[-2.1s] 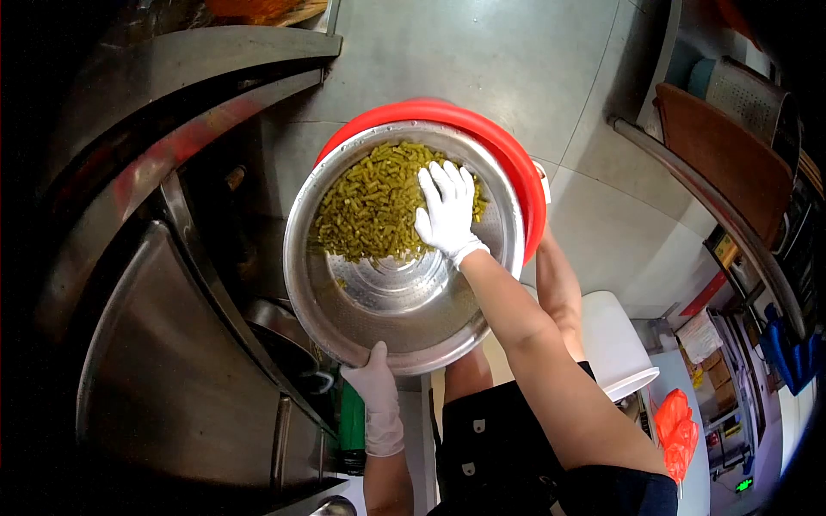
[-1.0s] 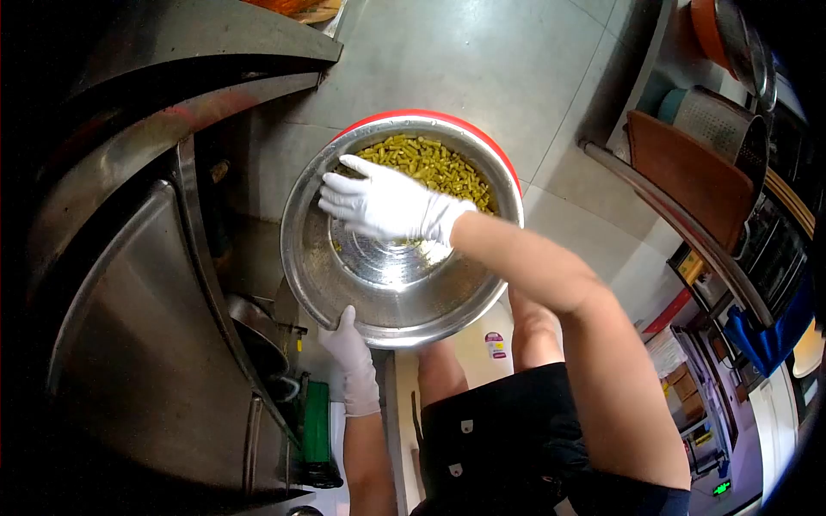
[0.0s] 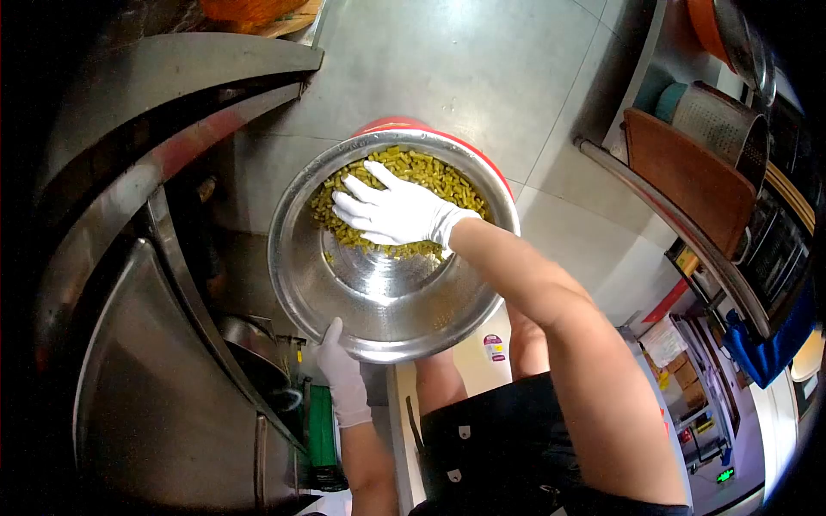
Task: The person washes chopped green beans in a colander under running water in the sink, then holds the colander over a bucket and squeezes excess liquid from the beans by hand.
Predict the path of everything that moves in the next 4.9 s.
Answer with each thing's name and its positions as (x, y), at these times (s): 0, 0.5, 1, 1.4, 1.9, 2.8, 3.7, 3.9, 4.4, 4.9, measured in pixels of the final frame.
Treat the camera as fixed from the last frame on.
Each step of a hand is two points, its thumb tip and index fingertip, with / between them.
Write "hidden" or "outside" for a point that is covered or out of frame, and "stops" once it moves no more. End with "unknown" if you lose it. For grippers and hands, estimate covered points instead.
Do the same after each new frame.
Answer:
stainless steel colander: (392, 245) (388, 269) (391, 269) (392, 268) (390, 269) (387, 285) (383, 273) stops
pile of chopped green beans: (399, 201) (397, 224) (401, 226) (400, 224) (397, 225) (394, 230) (394, 221) stops
left hand: (336, 317)/(330, 309) (338, 356)/(327, 341) (331, 346)/(323, 334) (330, 344)/(320, 331) (329, 344)/(318, 330) (328, 350)/(324, 343) (323, 346)/(317, 338) (325, 345)/(317, 336) (325, 344)/(317, 333) (332, 345)/(320, 336)
right hand: (367, 235)/(341, 210) (364, 262)/(334, 235) (370, 251)/(347, 229) (371, 246)/(348, 227) (371, 247)/(350, 226) (337, 287)/(332, 280) (363, 276)/(346, 258) (366, 274)/(350, 258) stops

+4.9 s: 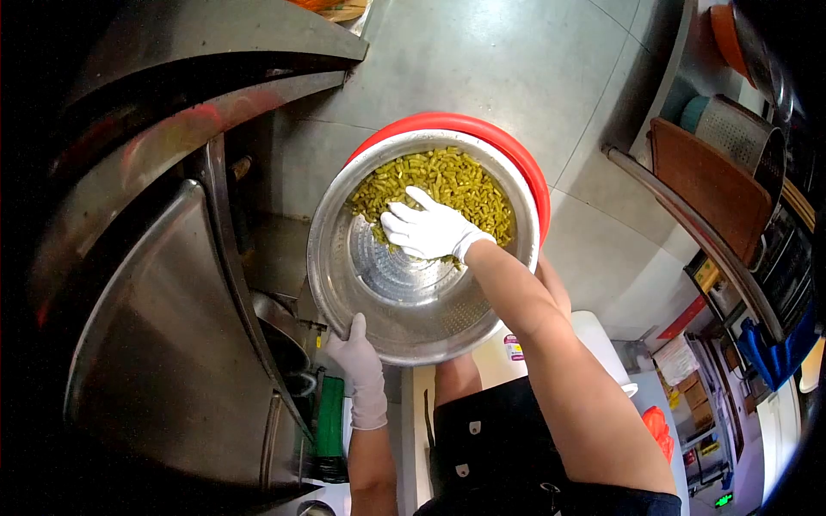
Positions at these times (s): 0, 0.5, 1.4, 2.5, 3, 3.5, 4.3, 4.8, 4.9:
stainless steel colander: (422, 246) (417, 265) (420, 258) (421, 251) (428, 247) (427, 233) (429, 280) (436, 316) (436, 316)
pile of chopped green beans: (436, 199) (429, 205) (421, 197) (438, 212) (441, 211) (440, 201) (442, 218) stops
left hand: (360, 315)/(349, 306) (353, 317)/(346, 311) (360, 322)/(350, 313) (350, 307)/(340, 297) (352, 307)/(343, 297) (350, 298)/(341, 288) (346, 308)/(343, 299) (338, 354)/(315, 346) (349, 371)/(325, 362)
right hand: (403, 249)/(392, 233) (417, 274)/(389, 250) (430, 256)/(401, 249) (412, 226)/(402, 207) (415, 224)/(407, 207) (415, 215)/(406, 199) (406, 304)/(403, 284) (449, 275)/(408, 283) (441, 272)/(435, 254)

